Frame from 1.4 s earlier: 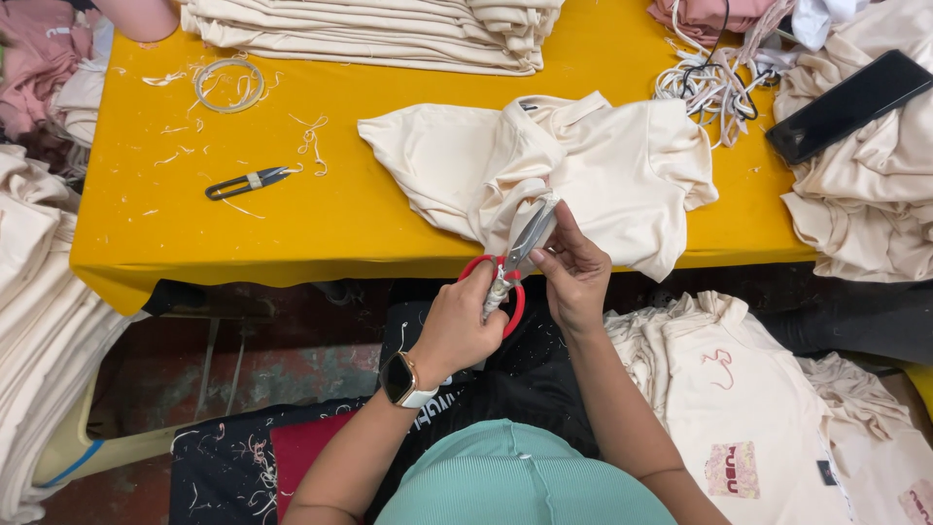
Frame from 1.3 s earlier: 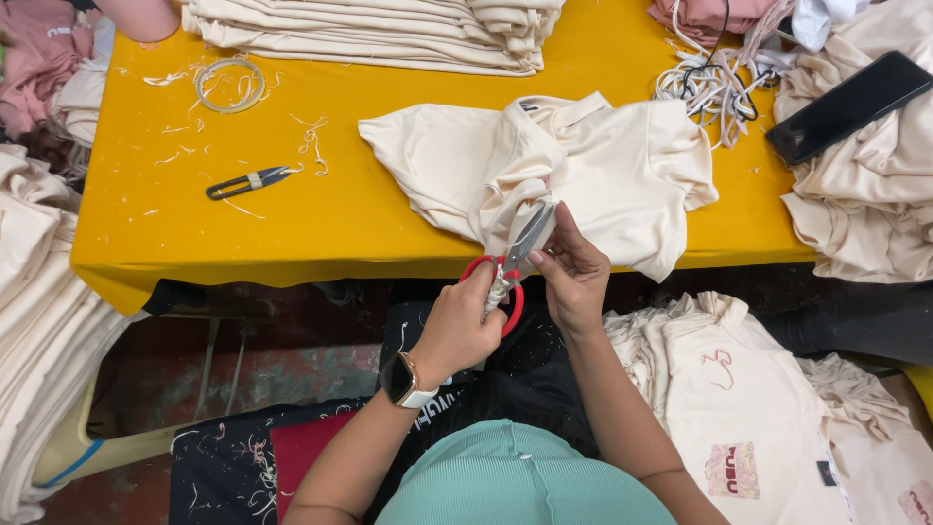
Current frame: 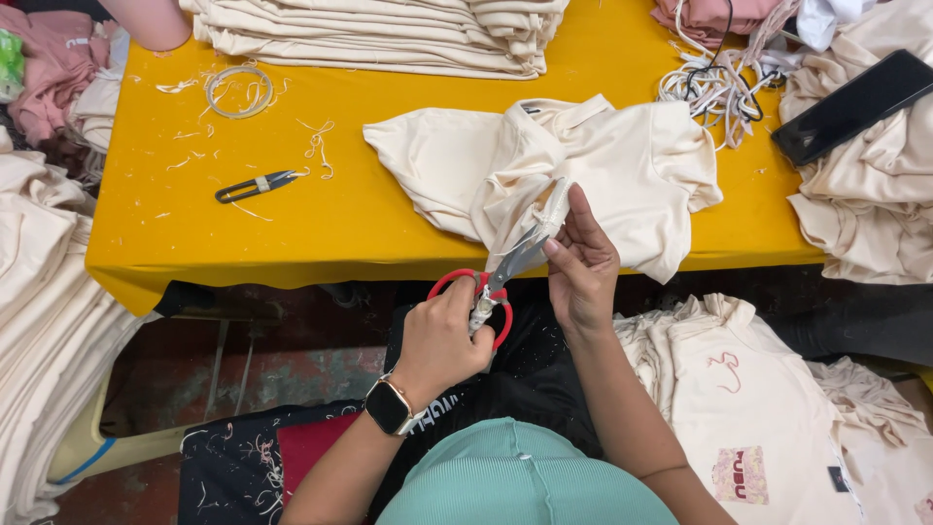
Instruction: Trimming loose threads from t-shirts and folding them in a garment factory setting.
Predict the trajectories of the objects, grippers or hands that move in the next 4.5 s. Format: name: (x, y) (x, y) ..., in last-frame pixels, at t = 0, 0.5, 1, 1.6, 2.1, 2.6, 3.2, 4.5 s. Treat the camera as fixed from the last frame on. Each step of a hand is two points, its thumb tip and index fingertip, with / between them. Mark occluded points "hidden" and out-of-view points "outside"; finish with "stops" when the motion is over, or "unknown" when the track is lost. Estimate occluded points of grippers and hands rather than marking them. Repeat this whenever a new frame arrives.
red-handled scissors: (488, 287) (502, 278) (503, 276) (499, 277) (496, 280) (495, 283) (490, 281) (476, 267)
left hand: (474, 330)/(476, 292) (485, 325)/(489, 291) (489, 324)/(494, 293) (489, 324)/(493, 290) (485, 327)/(489, 292) (484, 325)/(494, 292) (479, 324)/(490, 291) (489, 301)/(490, 268)
right hand: (542, 245)/(576, 188) (542, 251)/(576, 201) (536, 253)/(568, 205) (532, 254)/(561, 204) (532, 254)/(563, 203) (531, 255)/(561, 205) (531, 253)/(561, 205) (526, 258)/(552, 206)

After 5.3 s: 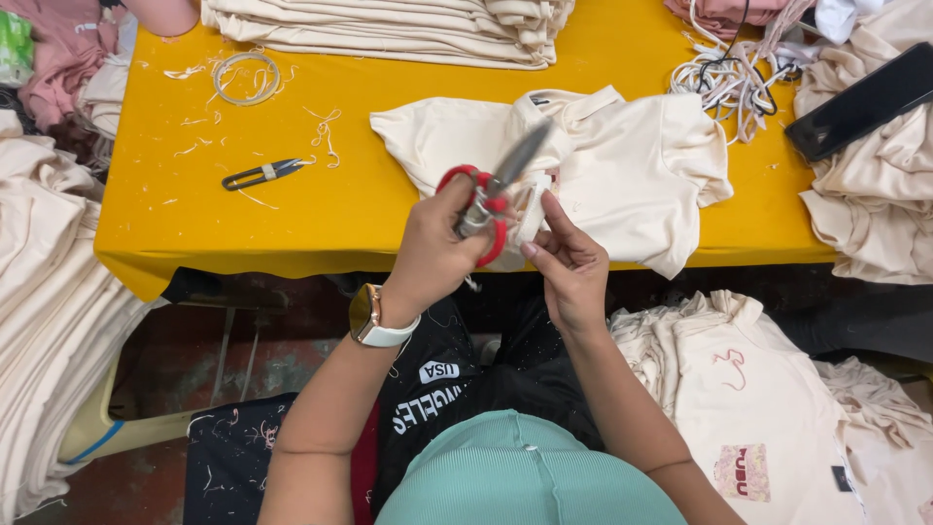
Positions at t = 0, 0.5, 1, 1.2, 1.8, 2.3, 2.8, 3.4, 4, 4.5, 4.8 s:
cream t-shirt: (566, 172) (568, 175) (576, 182) (566, 174) (568, 172) (569, 167) (565, 168) (559, 175) (575, 166) (584, 156) (544, 157)
red-handled scissors: (487, 194) (500, 206) (505, 207) (474, 197) (488, 232) (444, 271) (420, 251) (257, 172) (264, 177) stops
left hand: (506, 227)/(501, 212) (517, 237)/(509, 213) (515, 239)/(499, 221) (503, 222)/(489, 209) (505, 249)/(494, 237) (433, 295)/(430, 270) (432, 278)/(415, 250) (267, 187)/(249, 182) (512, 272)/(511, 263) (441, 134)/(420, 123) (396, 157)/(386, 176)
right hand: (518, 250)/(546, 197) (523, 252)/(546, 201) (515, 254)/(541, 201) (524, 248)/(547, 195) (528, 238)/(551, 192) (534, 235)/(559, 187) (529, 241)/(555, 195) (624, 241)/(625, 213) (582, 259)/(565, 252) (650, 238)/(653, 235) (698, 208)/(706, 218)

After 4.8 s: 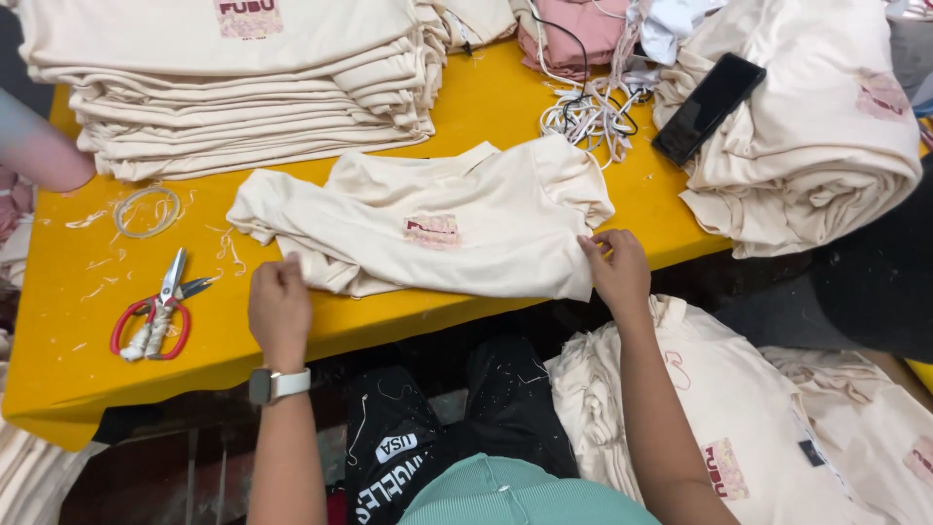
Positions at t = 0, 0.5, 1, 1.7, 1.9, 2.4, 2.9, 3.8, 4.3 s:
cream t-shirt: (430, 226) (433, 223) (458, 219) (444, 210) (442, 207) (444, 199) (459, 198) (461, 193) (475, 196)
left hand: (291, 258)/(288, 275) (341, 234)/(317, 222) (97, 254)/(80, 235) (347, 363)/(323, 305) (319, 344)/(321, 327) (284, 323)/(279, 316) (345, 322)/(357, 304) (156, 341)/(130, 321) (169, 327)/(143, 313)
right hand: (581, 238)/(593, 244) (594, 222)/(591, 226) (809, 128)/(885, 80) (626, 240)/(625, 222) (611, 251)/(608, 249) (608, 230)/(616, 235) (645, 238)/(654, 233) (372, 281)/(359, 285) (340, 292)/(344, 290)

